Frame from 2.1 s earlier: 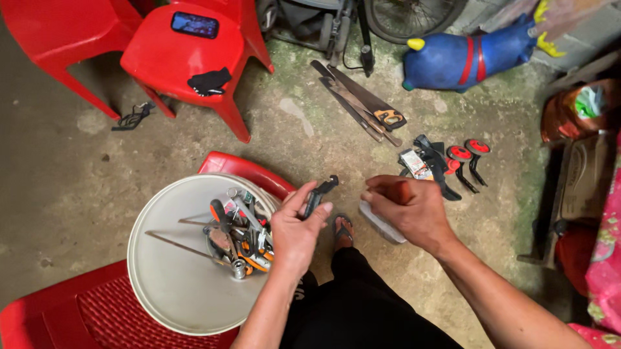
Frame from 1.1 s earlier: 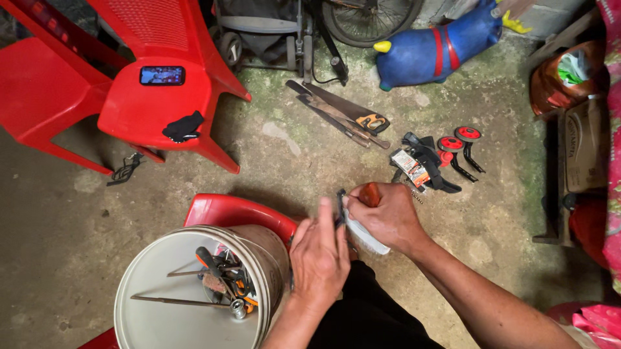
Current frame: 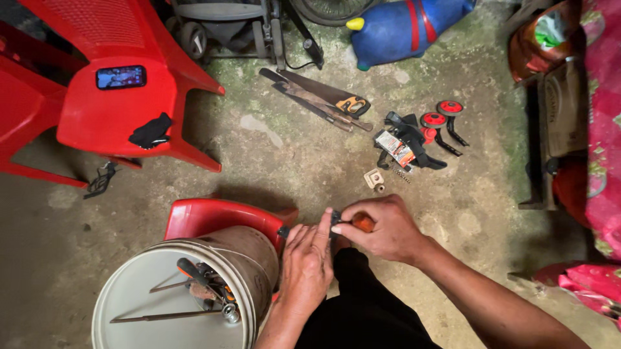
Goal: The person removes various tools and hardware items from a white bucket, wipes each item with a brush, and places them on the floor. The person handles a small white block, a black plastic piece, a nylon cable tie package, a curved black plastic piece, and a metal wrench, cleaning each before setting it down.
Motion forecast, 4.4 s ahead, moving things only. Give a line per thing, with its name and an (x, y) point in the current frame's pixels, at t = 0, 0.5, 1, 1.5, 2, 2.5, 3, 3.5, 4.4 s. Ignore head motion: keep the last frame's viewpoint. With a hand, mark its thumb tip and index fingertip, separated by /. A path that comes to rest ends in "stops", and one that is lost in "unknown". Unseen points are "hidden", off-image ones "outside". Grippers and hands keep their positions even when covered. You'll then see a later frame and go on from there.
orange-handled scrub brush: (362, 224) (367, 229) (365, 231) (357, 219) (329, 247) (332, 239) (335, 240) (345, 241) (353, 258)
curved black plastic piece: (310, 225) (311, 230) (306, 230) (281, 211) (267, 223) (270, 216) (275, 218) (292, 216) (298, 229)
left hand: (323, 241)/(326, 207) (318, 251)/(331, 215) (314, 252)/(324, 213) (301, 224)/(295, 202) (264, 219)/(258, 198) (273, 218)/(267, 193) (281, 221)/(272, 196) (298, 216)/(289, 195) (299, 225)/(295, 208)
right hand: (339, 228)/(344, 219) (345, 242)/(344, 240) (340, 237)/(346, 227) (335, 229)/(330, 218) (305, 244)/(310, 233) (311, 241)/(309, 235) (315, 244)/(316, 237) (320, 242)/(324, 235) (329, 260)/(326, 246)

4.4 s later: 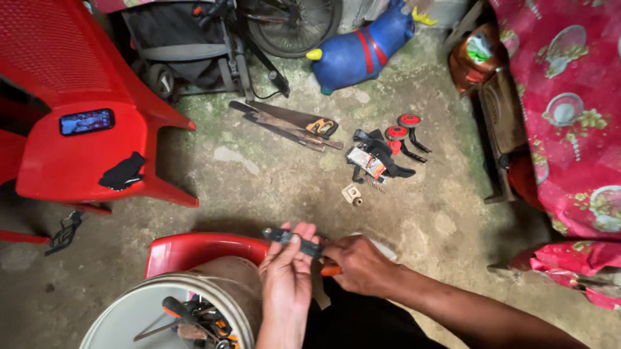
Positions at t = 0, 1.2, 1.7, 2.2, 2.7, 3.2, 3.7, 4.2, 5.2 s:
orange-handled scrub brush: (349, 262) (446, 217) (470, 203) (453, 192) (421, 171) (407, 163) (414, 184) (409, 209) (358, 204)
curved black plastic piece: (294, 241) (375, 208) (399, 202) (394, 201) (393, 192) (386, 180) (384, 184) (384, 184) hidden
left hand: (294, 237)/(289, 222) (410, 193)/(408, 189) (412, 174)/(420, 174) (403, 168)/(411, 169) (405, 182)/(395, 180) (394, 194)/(383, 191) (394, 199)/(384, 196) (345, 209)/(333, 209) (316, 278)/(287, 277)
right hand: (327, 267)/(323, 254) (425, 220)/(421, 210) (451, 210)/(446, 196) (439, 197)/(437, 191) (412, 174)/(420, 175) (407, 163)/(410, 167) (409, 181)/(416, 186) (401, 212)/(396, 201) (364, 224)/(347, 194)

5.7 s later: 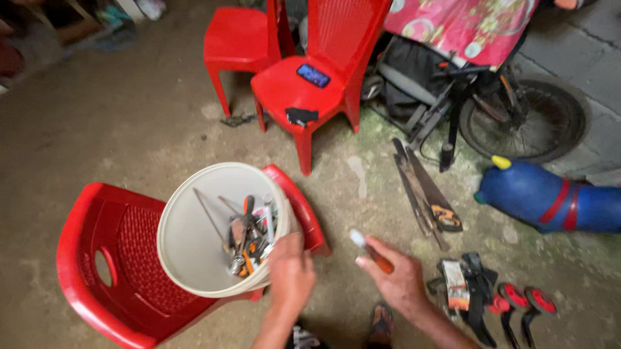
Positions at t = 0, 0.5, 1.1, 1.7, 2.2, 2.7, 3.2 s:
orange-handled scrub brush: (372, 251) (306, 226) (292, 228) (292, 220) (293, 219) (297, 224) (340, 228)
worn paintbrush: (238, 233) (238, 233) (238, 233) (251, 224) (249, 219) (230, 203) (265, 207)
left hand: (304, 253)/(297, 233) (266, 237)/(267, 224) (270, 247)/(276, 246) (259, 219)/(246, 206) (255, 227)/(252, 223) (219, 202)/(218, 196) (232, 217)/(244, 195)
right hand: (361, 263)/(370, 239) (295, 235)/(303, 214) (284, 226)/(291, 225) (282, 220)/(288, 213) (281, 220)/(290, 213) (280, 228)/(295, 215) (321, 221)/(333, 189)

